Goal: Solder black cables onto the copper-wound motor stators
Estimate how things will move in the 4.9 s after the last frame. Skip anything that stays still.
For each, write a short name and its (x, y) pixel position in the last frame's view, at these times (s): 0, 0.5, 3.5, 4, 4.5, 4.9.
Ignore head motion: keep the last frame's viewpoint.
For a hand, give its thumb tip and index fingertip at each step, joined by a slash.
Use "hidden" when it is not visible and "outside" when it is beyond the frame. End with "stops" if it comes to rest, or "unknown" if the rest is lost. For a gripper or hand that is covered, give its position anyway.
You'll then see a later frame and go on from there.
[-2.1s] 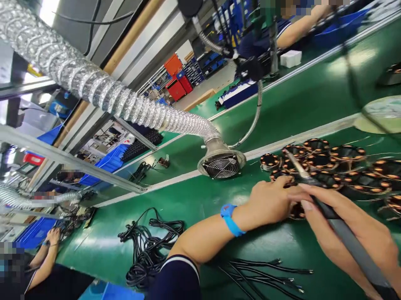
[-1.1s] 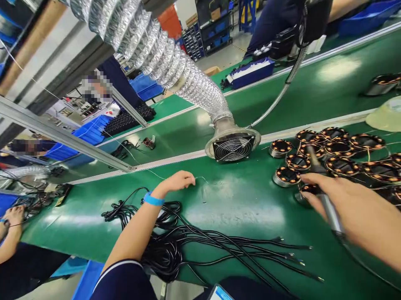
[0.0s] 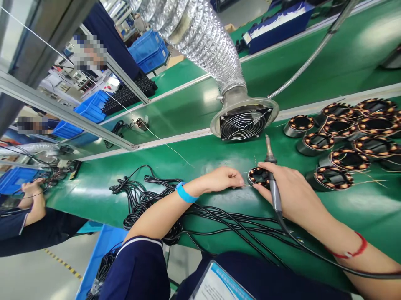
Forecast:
soldering iron: (273, 182) (275, 185) (288, 185) (319, 185) (330, 205) (325, 207)
copper-wound motor stator: (259, 177) (260, 178) (267, 174) stops
black power cable: (162, 185) (162, 185) (163, 172) (178, 180) (193, 181) (190, 180)
left hand: (245, 184)/(242, 187) (239, 160)/(243, 168) (182, 189)/(185, 189) (243, 220)/(249, 218) (264, 207)/(260, 209) (262, 210)/(261, 214)
right hand: (256, 181)/(257, 165) (261, 182)/(256, 170) (266, 183)/(267, 161) (288, 176)/(292, 152) (289, 190)/(287, 170) (281, 194)/(277, 173)

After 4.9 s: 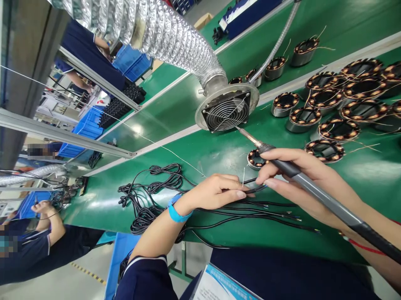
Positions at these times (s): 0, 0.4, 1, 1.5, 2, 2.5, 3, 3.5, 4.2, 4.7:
soldering iron: (304, 182) (293, 176) (292, 175) (292, 179) (304, 180) (290, 179) (290, 180) (290, 177) (285, 174) (266, 168)
left hand: (250, 195)/(254, 199) (254, 196)/(252, 192) (254, 195)/(250, 193) (265, 182)/(254, 183) (238, 161)/(236, 164) (238, 160)/(237, 163) (239, 159)/(238, 163) (239, 159)/(238, 163) (236, 158)/(235, 161) (239, 162)/(237, 166)
right hand: (263, 176)/(258, 156) (257, 176)/(254, 152) (256, 177)/(253, 154) (260, 175)/(263, 158) (273, 172)/(274, 165) (274, 181)/(270, 177) (276, 185)/(271, 177) (273, 181)/(275, 175) (265, 173)/(261, 163) (247, 162)/(238, 149)

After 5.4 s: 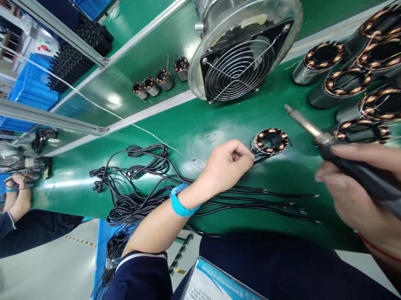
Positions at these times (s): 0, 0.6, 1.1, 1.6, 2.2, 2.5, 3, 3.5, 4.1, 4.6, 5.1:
soldering iron: (351, 167) (345, 178) (341, 186) (313, 162) (300, 162) (299, 162) (300, 160) (300, 160) (295, 157) (300, 162) (339, 185)
left hand: (250, 157)/(249, 160) (253, 155)/(248, 158) (253, 155)/(248, 157) (252, 155)/(249, 157) (256, 152)/(252, 157) (258, 152)/(259, 159) (253, 153)/(255, 157) (253, 158)/(259, 158) (238, 150)/(245, 152) (236, 149)/(243, 151) (238, 153)/(244, 155)

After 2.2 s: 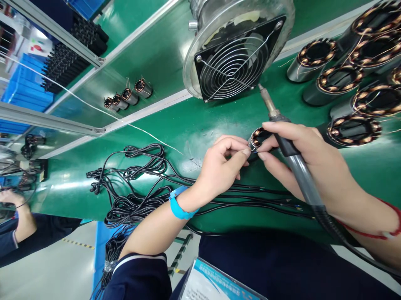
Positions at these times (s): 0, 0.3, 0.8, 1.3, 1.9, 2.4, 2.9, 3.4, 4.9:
soldering iron: (294, 158) (293, 159) (295, 157) (294, 157) (289, 154) (295, 158) (332, 180) (324, 189) (289, 156)
left hand: (251, 150)/(248, 155) (254, 150)/(254, 157) (248, 151)/(251, 155) (249, 155)/(254, 155) (235, 148)/(241, 150) (232, 147)/(239, 149) (234, 151)/(240, 153) (235, 150)/(241, 152) (235, 150)/(239, 148)
right hand: (262, 151)/(256, 124) (260, 151)/(256, 122) (261, 152)/(259, 123) (262, 150)/(255, 124) (258, 141)/(247, 123) (264, 149)/(259, 121) (290, 173)/(287, 156) (296, 185)/(285, 170) (259, 149)/(254, 127)

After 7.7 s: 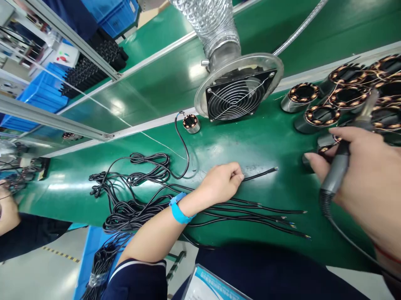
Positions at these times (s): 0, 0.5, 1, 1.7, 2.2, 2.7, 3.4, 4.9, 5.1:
soldering iron: (341, 160) (319, 166) (274, 174) (279, 175) (283, 173) (284, 172) (285, 173) (356, 174) (360, 172)
copper-wound motor stator: (326, 153) (265, 162) (255, 166) (257, 167) (260, 166) (262, 165) (262, 164) (269, 158) (269, 158)
black power cable: (241, 180) (229, 192) (229, 192) (229, 192) (229, 192) (229, 192) (229, 192) (249, 174) (250, 173)
left hand: (240, 175)/(239, 180) (237, 168)/(234, 174) (243, 160)/(237, 169) (234, 155)/(233, 161) (247, 163)/(241, 169) (251, 175)/(250, 178) (245, 162)/(245, 169) (261, 177)/(248, 177) (264, 176)/(249, 175)
right hand: (307, 152)/(322, 130) (286, 164)/(284, 145) (250, 174)/(250, 152) (254, 178)/(254, 150) (257, 173)/(256, 152) (260, 170)/(259, 149) (259, 171)/(259, 149) (296, 161)/(311, 141) (297, 161)/(309, 141)

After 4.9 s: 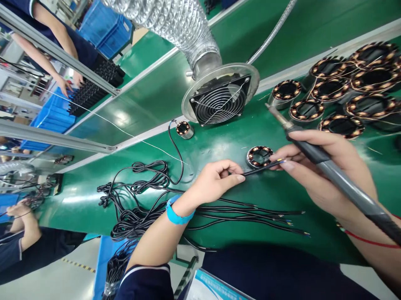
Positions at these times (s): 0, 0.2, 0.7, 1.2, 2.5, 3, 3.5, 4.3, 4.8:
soldering iron: (329, 168) (331, 166) (298, 181) (297, 182) hidden hidden (293, 172) (281, 169) (311, 172)
black power cable: (238, 175) (240, 174) (245, 182) (243, 180) (230, 160) (231, 160) (231, 159) (234, 165) (233, 168)
left hand: (249, 176)/(240, 177) (252, 176)/(240, 176) (254, 173)/(252, 190) (260, 177)/(245, 182) (235, 154)/(231, 159) (236, 153)/(231, 159) (236, 152)/(232, 158) (241, 160)/(236, 165) (241, 167)/(236, 171)
right hand: (277, 159)/(286, 140) (277, 159)/(285, 139) (260, 176)/(258, 155) (259, 174)/(262, 153) unknown

